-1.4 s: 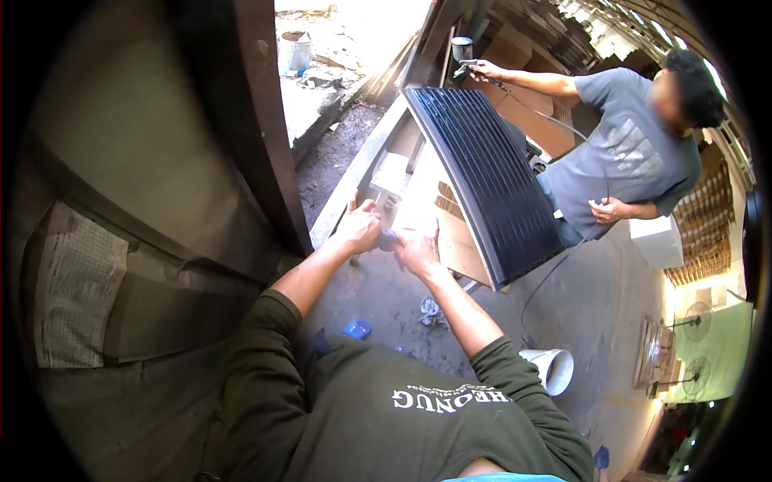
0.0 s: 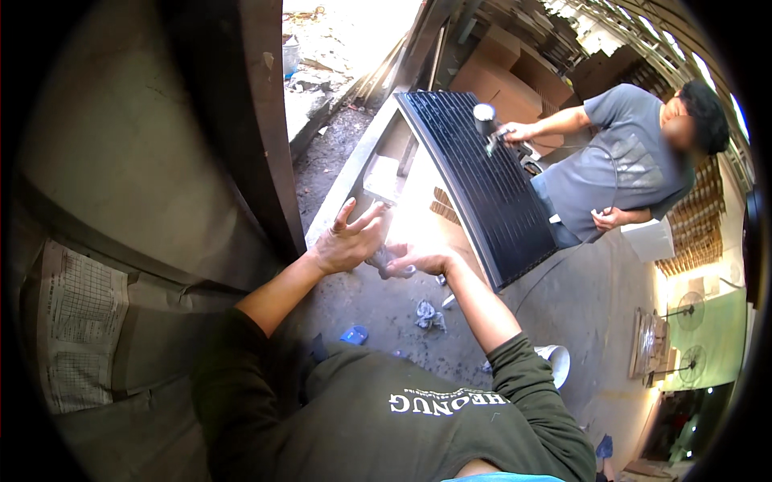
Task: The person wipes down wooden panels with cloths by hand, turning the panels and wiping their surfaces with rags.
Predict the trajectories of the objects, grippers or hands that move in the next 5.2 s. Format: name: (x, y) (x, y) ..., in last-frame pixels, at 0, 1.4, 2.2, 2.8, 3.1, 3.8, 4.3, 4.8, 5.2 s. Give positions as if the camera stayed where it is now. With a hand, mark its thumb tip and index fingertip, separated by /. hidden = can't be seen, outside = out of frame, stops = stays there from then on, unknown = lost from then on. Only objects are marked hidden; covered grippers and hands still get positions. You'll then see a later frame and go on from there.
stained blue-gray rag: (385, 259) (366, 245) (419, 263) (442, 303) (441, 312) (476, 394) outside outside outside
left hand: (374, 240)/(375, 236) (355, 249)/(350, 248) (353, 252)/(372, 269) (369, 262)/(378, 263) (377, 274)/(378, 274) (459, 379)/(459, 376) outside outside outside
right hand: (387, 268)/(378, 264) (374, 250)/(372, 240) (423, 275)/(427, 257) (430, 309)/(448, 302) (428, 322)/(445, 317) (456, 402)/(474, 409) outside outside outside

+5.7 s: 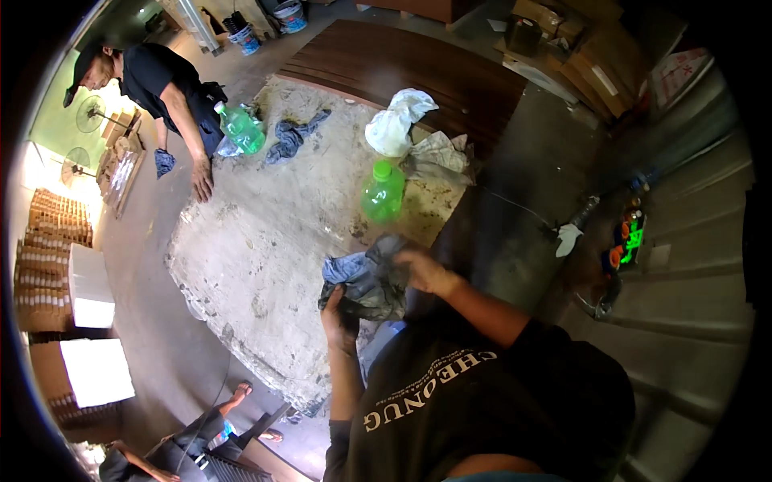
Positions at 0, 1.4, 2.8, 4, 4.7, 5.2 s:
stained blue-gray rag: (364, 282) (389, 271) (378, 260) hidden (363, 264) (363, 264)
white cloth: (398, 122) (398, 122) (384, 128) (390, 220) (366, 325) (348, 376)
left hand: (342, 286)/(346, 277) (378, 293)/(365, 276) (385, 288)/(379, 281) (375, 185)/(325, 159) (352, 344)/(290, 320) (339, 422)/(290, 407)
right hand: (391, 260)/(378, 243) (391, 247)/(381, 234) (391, 119)/(388, 107) (384, 174)/(363, 162) (344, 331)/(326, 323) (340, 406)/(332, 402)

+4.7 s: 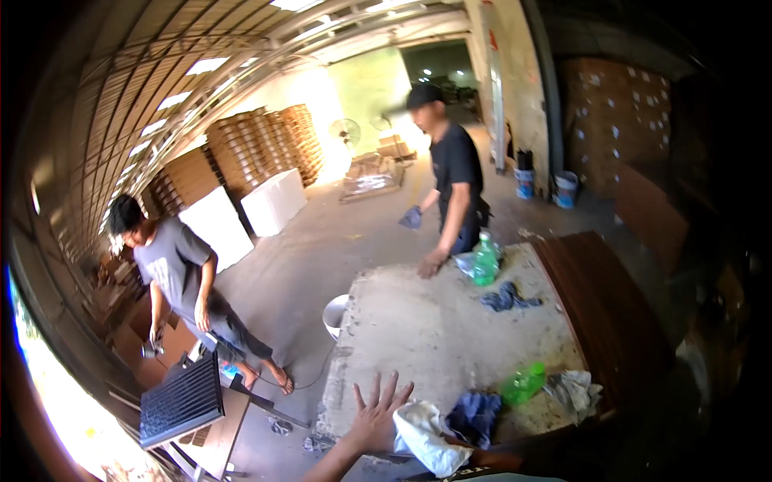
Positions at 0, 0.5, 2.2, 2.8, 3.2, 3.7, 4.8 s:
white cloth: (428, 439) (370, 451) (314, 418) (294, 438) (304, 389) (313, 399) (338, 427)
left hand: (417, 433)/(409, 385) (337, 456)/(327, 417) (222, 408)/(248, 376) (296, 409)/(284, 368) (328, 411)/(313, 383) (229, 401)/(247, 375) (306, 401)/(305, 384)
right hand: (416, 426)/(411, 413) (341, 455)/(338, 448) (302, 415)/(296, 403) (321, 432)/(313, 412) (332, 427)/(327, 399) (321, 374)/(296, 385) (337, 410)/(327, 403)

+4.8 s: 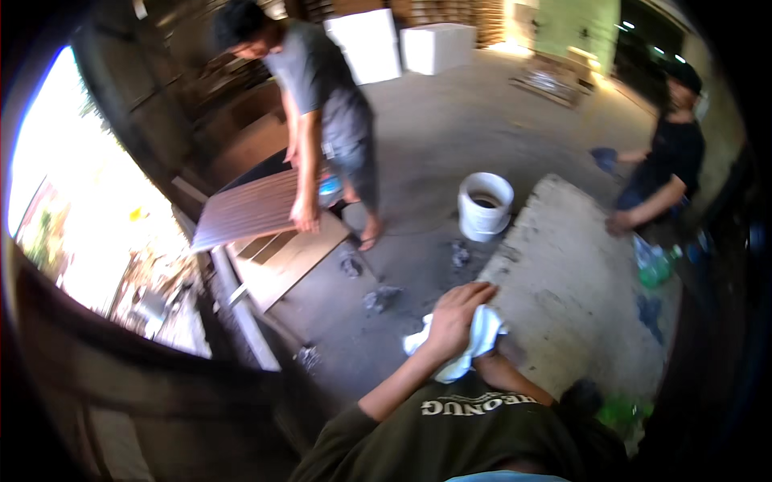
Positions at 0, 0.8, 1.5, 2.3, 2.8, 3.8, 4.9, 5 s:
stained blue-gray rag: (581, 399) (581, 399) (573, 396) (575, 347) (546, 303) (541, 168) (490, 325) (483, 344)
white cloth: (464, 337) (508, 360) (657, 373) stops
left hand: (482, 310)/(491, 287) (518, 382)/(512, 386) (570, 387)/(576, 363) (568, 356)/(570, 333) (492, 298)/(502, 289) (465, 336)/(455, 319) (395, 320)/(388, 310) (393, 319)/(387, 309)
right hand: (485, 323)/(473, 306) (512, 365)/(505, 357) (660, 397)/(662, 395) (586, 343)/(569, 341) (580, 330)/(576, 321) (532, 170)/(540, 161) (463, 338)/(473, 310) (463, 357)/(465, 330)

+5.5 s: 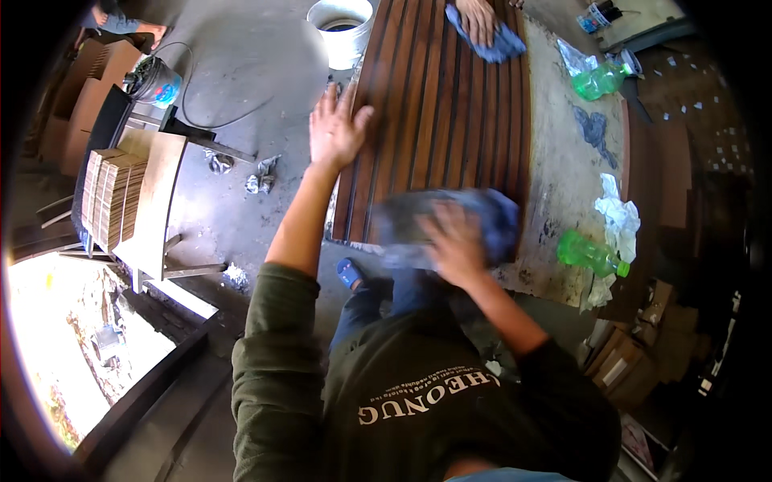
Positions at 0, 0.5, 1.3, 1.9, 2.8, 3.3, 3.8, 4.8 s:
stained blue-gray rag: (446, 228) (484, 201) (514, 129) (460, 114) (414, 87) outside (383, 107) (401, 158)
left hand: (367, 113)/(351, 88) (368, 129)/(343, 100) (371, 127)/(350, 99) (373, 138)/(348, 112) (375, 145)/(347, 118) (385, 154)/(352, 127) (351, 137)/(303, 117) (268, 344)/(250, 333)
right hand: (423, 247)/(420, 215) (460, 205)/(490, 176) (485, 132)/(504, 112) (430, 117)/(449, 88) (391, 97)/(411, 61) outside (350, 128)/(348, 95) (382, 166)/(401, 132)

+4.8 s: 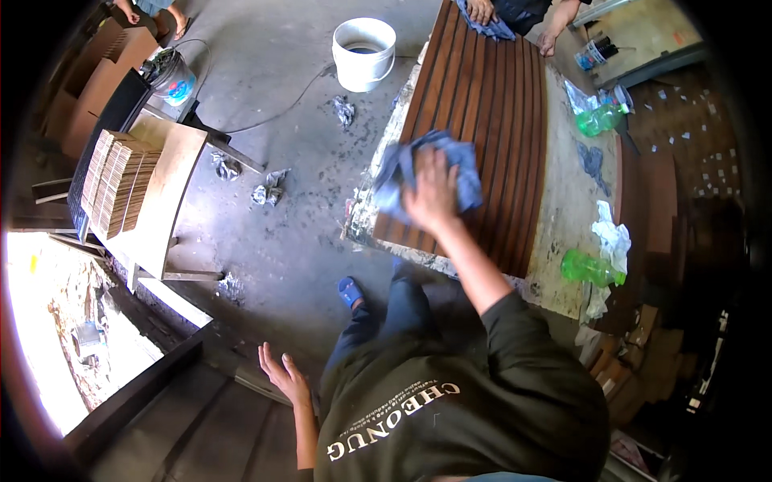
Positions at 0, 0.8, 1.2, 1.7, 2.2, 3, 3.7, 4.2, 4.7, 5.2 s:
stained blue-gray rag: (427, 177) (415, 208) (436, 191) (411, 206) (411, 202) (409, 206) (448, 248) (466, 255) (455, 254) (452, 247)
left hand: (284, 354)/(264, 343) (304, 324)/(280, 309) (297, 338)/(276, 324) (296, 304)/(275, 287) (305, 315)/(284, 300) unknown
right hand: (409, 183)/(427, 153) (387, 227)/(423, 172) (413, 190)/(423, 174) (383, 229)/(401, 174) (381, 225)/(402, 176) (382, 237)/(399, 177) (437, 254)/(449, 224) (449, 258)/(463, 232) (431, 269)/(438, 237) (426, 261)/(428, 230)

